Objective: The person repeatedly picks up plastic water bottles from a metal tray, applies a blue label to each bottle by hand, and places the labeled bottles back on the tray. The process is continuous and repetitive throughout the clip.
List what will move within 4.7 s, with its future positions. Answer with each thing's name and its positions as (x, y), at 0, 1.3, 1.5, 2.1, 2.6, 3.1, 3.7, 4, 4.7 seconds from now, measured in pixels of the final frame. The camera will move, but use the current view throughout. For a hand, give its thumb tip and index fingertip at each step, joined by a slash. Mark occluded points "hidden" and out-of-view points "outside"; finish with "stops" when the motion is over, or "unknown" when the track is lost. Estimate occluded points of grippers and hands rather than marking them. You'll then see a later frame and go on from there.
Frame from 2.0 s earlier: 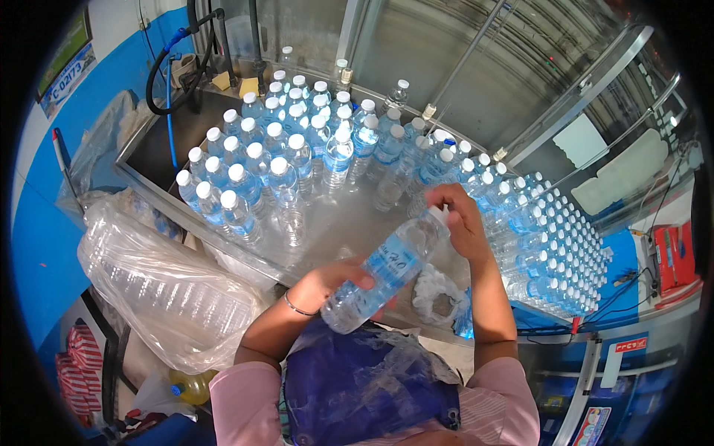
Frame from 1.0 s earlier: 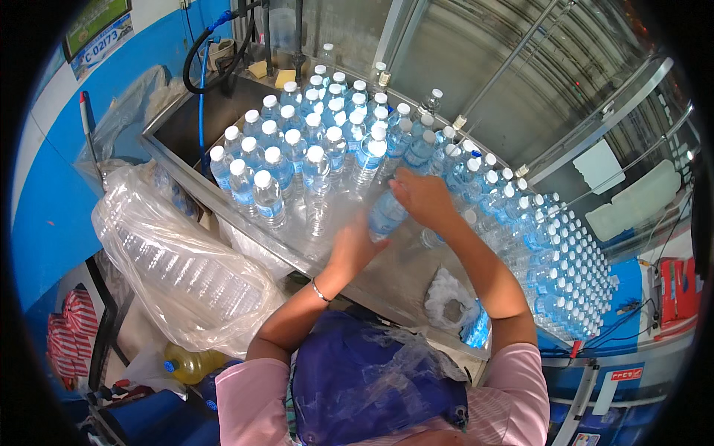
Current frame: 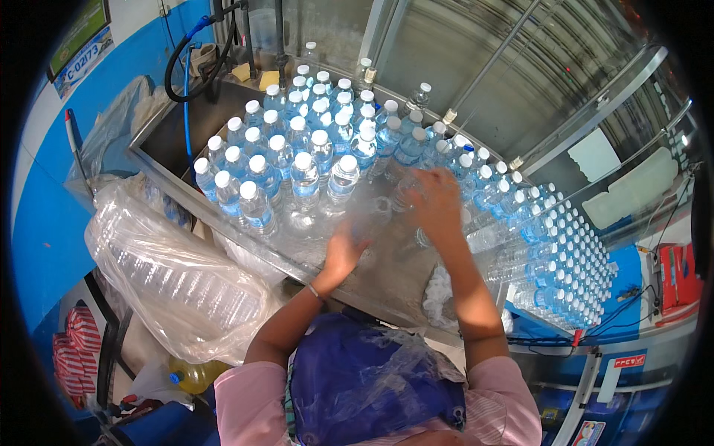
capped water bottle with blue label: hidden (411, 289) (406, 270) (300, 208) (284, 196) stops
empty clear plastic bottle: (374, 217) (396, 214) (396, 214) (396, 214) (396, 214) hidden hidden hidden hidden
bunch of blue labels: hidden hidden hidden (294, 276) (290, 241) (445, 281) (477, 320) stops
left hand: (367, 241)/(351, 215) (397, 322)/(414, 286) (388, 311)/(380, 270) (295, 257)/(300, 250) (294, 230)/(295, 218) (417, 284)/(423, 262) (395, 292)/(408, 282) (252, 289)/(262, 285) (254, 325)/(233, 301)
right hand: (412, 192)/(418, 167) (461, 243)/(454, 241) (435, 228)/(434, 234) (291, 200)/(304, 187) (291, 208)/(292, 181) (448, 286)/(459, 268) (487, 301)/(507, 283) (442, 284)/(441, 270) (266, 310)/(253, 310)

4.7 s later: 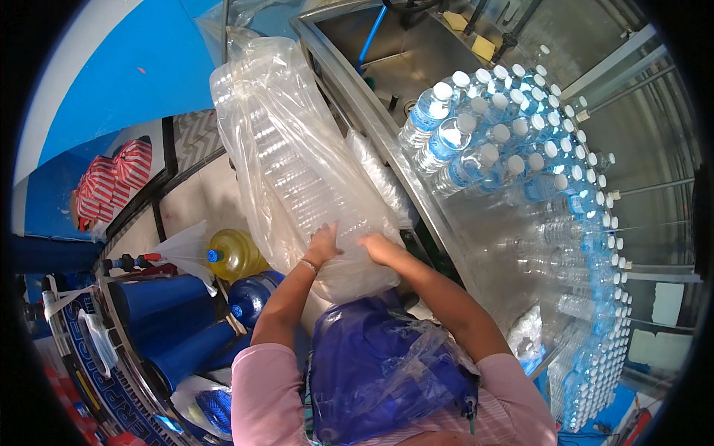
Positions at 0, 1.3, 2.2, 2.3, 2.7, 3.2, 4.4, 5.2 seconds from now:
empty clear plastic bottle: hidden hidden (418, 275) (477, 266) (528, 288) hidden hidden hidden
empty clear plastic bottle: hidden hidden hidden hidden (466, 288) (472, 275) (505, 210) (505, 210)
large plastic bag of empty bottles: (299, 173) (306, 172) (308, 176) (315, 176) (302, 173) stops
left hand: (341, 255)/(334, 221) (310, 232)/(306, 209) (316, 234)/(306, 214) (322, 238)/(306, 210) (446, 308)/(458, 274) (466, 302)/(459, 265) (492, 229)/(502, 196) (556, 317)/(572, 290)
right hand: (369, 250)/(356, 242) (372, 251)/(368, 242) (417, 297)/(420, 252) (453, 304)/(472, 261) (520, 289)/(544, 288) (497, 292)/(522, 283) (525, 348)/(524, 340) (524, 341)/(528, 332)

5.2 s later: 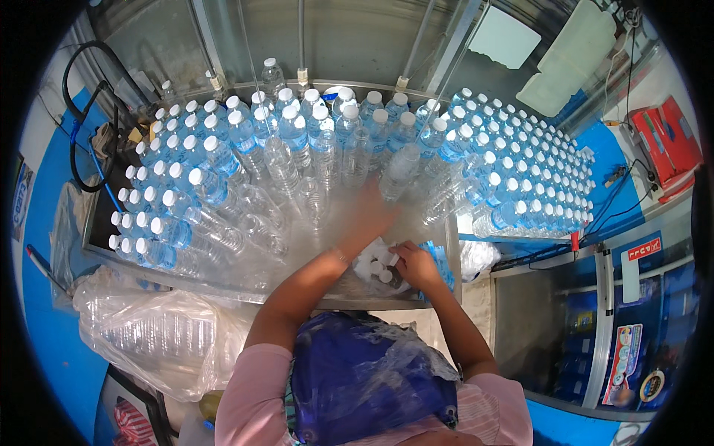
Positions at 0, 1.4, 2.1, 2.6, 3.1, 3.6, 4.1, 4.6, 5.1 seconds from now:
clear water bottle: (281, 162) (281, 162) (281, 162) (281, 162) (281, 162) (281, 162) (282, 158) (307, 217) (315, 251)
clear water bottle: (399, 173) (395, 203) (399, 203) (396, 201) (350, 181) (345, 180) stops
unlabeled clear plastic bottle: hidden hidden (427, 165) (413, 167) (399, 205) (406, 197) (396, 174) (396, 174) hidden
white bottle cap: (393, 259) (415, 178) (408, 191) (401, 188) (358, 161) stops
left hand: (395, 210)/(378, 175) (355, 198)/(342, 167) (380, 204)/(381, 163) (387, 224)/(371, 191) (342, 208)/(324, 176) (307, 175)/(261, 168) (298, 168)/(263, 160) (329, 232)/(300, 206) (299, 273)/(277, 252)
right hand: (398, 259)/(392, 250) (416, 190)/(410, 176) (415, 174)/(427, 144) (410, 162)/(424, 139) (412, 170)/(398, 178) (415, 177)/(418, 172) (400, 194)/(416, 178) (391, 269)/(391, 255) (276, 174)/(279, 172)

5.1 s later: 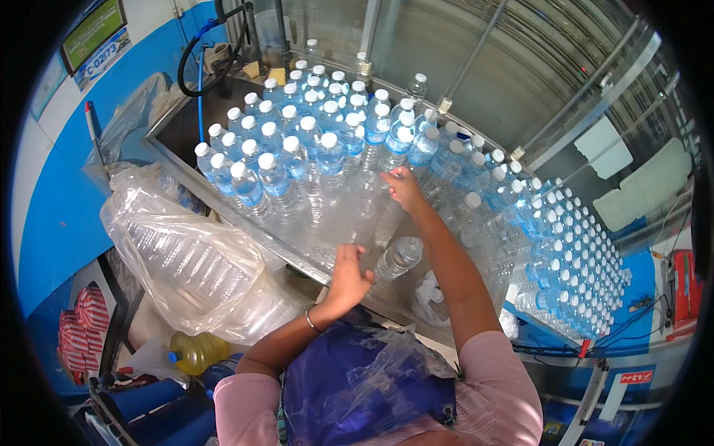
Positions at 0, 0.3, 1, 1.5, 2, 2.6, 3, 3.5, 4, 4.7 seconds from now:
clear water bottle: (398, 259) (398, 259) (400, 258) (398, 255) (338, 221) (324, 213) (324, 213) (323, 213) (321, 213) (379, 270)
unlabeled clear plastic bottle: hidden hidden (433, 192) (433, 192) (408, 171) (403, 176) (398, 198) (433, 185) (405, 177) (424, 190)
white bottle cap: (394, 190) (397, 182) (416, 241) (410, 242) (345, 202) (330, 195) (330, 195) (328, 195) (327, 195) (419, 232)
left hand: (368, 270)/(359, 243) (363, 226)/(341, 201) (400, 199)/(382, 169) (389, 254)/(401, 212) (345, 240)/(323, 213) (330, 230)/(306, 205) (331, 231)/(307, 205) (330, 233)/(308, 206) (332, 230)/(305, 208) (379, 295)/(393, 261)
right hand: (383, 176)/(386, 175) (396, 181)/(392, 176) (419, 248)/(412, 230) (412, 243)/(418, 220) (405, 159)/(433, 140) (403, 167)/(424, 145) (401, 168)/(420, 151) (421, 178)/(403, 184) (397, 171)/(425, 152) (426, 231)/(415, 216)

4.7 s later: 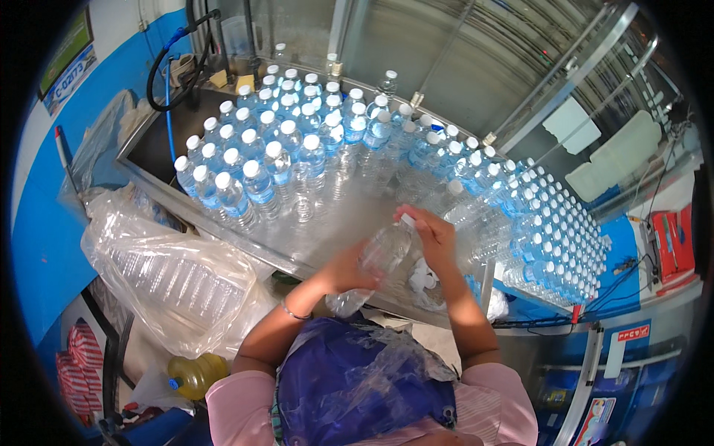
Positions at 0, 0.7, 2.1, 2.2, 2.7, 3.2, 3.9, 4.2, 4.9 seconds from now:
clear water bottle: (374, 264) (405, 294) (408, 218) (408, 218) (408, 218) (396, 218) (257, 213) stops
bunch of blue labels: hidden hidden (422, 268) (418, 264) (378, 207) (386, 222) (279, 253) (326, 244) (435, 198)
blue sleeve label: hidden hidden hidden (429, 253) (431, 210) (395, 219) (259, 218) stops
blue sleeve label: hidden hidden hidden hidden hidden hidden hidden (323, 237) (442, 194)
white bottle cap: (408, 222) (453, 263) (415, 207) (415, 207) (415, 207) (409, 207) (254, 195) (249, 196) (249, 196)
left hand: (379, 287)/(386, 254) (400, 322)/(411, 292) (430, 265)/(435, 259) (426, 262)/(426, 256) (400, 232)/(385, 199) (400, 237)/(387, 199) (281, 251)/(275, 240) (333, 244)/(327, 230) (444, 210)/(435, 175)
right hand: (417, 220)/(404, 207) (454, 253)/(448, 258) (434, 264)/(444, 252) (426, 263)/(433, 257) (440, 222)/(441, 212) (399, 219)/(401, 201) (255, 211)/(253, 189) (340, 235)/(343, 228) (447, 194)/(451, 178)

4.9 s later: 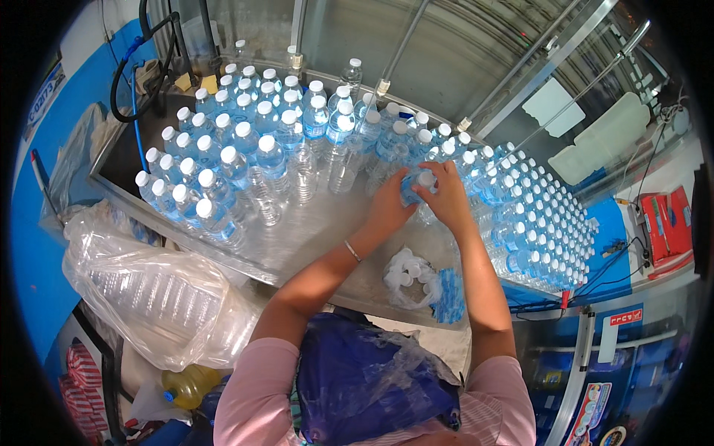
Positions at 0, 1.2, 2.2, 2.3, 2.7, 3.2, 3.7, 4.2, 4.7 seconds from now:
clear water bottle: (415, 188) (375, 272) (254, 253) (248, 254) (266, 229) (260, 192) stops
bunch of blue labels: (406, 192) hidden hidden hidden (268, 249) (264, 212) (282, 252) (337, 260) (375, 245)
blue sleeve label: (413, 187) (375, 275) (245, 259) (241, 261) (262, 235) (260, 197) stops
white bottle cap: (426, 178) (420, 216) (305, 208) (297, 208) (271, 206) (257, 168) (250, 168) stops
left hand: (417, 204)/(406, 167) (365, 311)/(386, 270) (287, 274)/(257, 250) (282, 267)/(255, 249) (275, 252)/(256, 236) (273, 216)/(251, 202) (277, 239)/(273, 223) (343, 261)/(344, 237) (380, 258)/(380, 223)
right hand: (419, 187)/(422, 169) (421, 213)/(414, 209) (257, 226)/(271, 218) (249, 228)/(263, 218) (273, 185)/(271, 170) (428, 215)/(425, 199) (476, 218)/(476, 206) (486, 191)/(489, 180) (412, 278)/(413, 271)

